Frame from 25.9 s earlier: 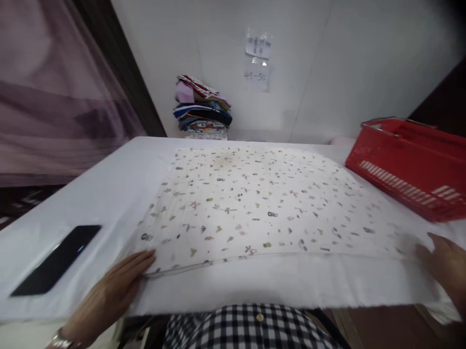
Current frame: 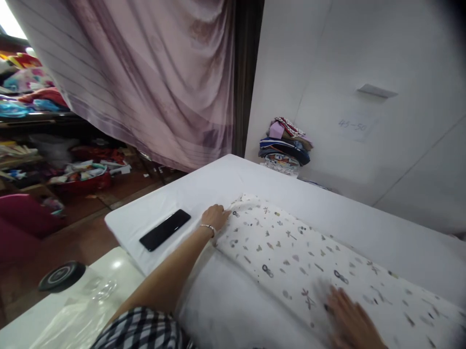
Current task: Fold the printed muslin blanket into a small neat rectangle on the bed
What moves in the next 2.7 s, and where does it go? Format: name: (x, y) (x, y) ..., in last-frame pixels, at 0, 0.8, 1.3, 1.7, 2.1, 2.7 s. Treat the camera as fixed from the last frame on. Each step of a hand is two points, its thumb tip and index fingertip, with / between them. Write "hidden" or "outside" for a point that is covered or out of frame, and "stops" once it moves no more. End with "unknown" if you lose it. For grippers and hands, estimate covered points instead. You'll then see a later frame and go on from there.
white printed muslin blanket: (339, 276) (323, 267) (320, 263) (324, 267) (323, 261) (311, 249)
right hand: (338, 338)/(333, 304) (268, 319)/(261, 285) (270, 319)/(262, 284) (276, 293)/(268, 269) (260, 215)/(256, 213) (245, 197)/(244, 196)

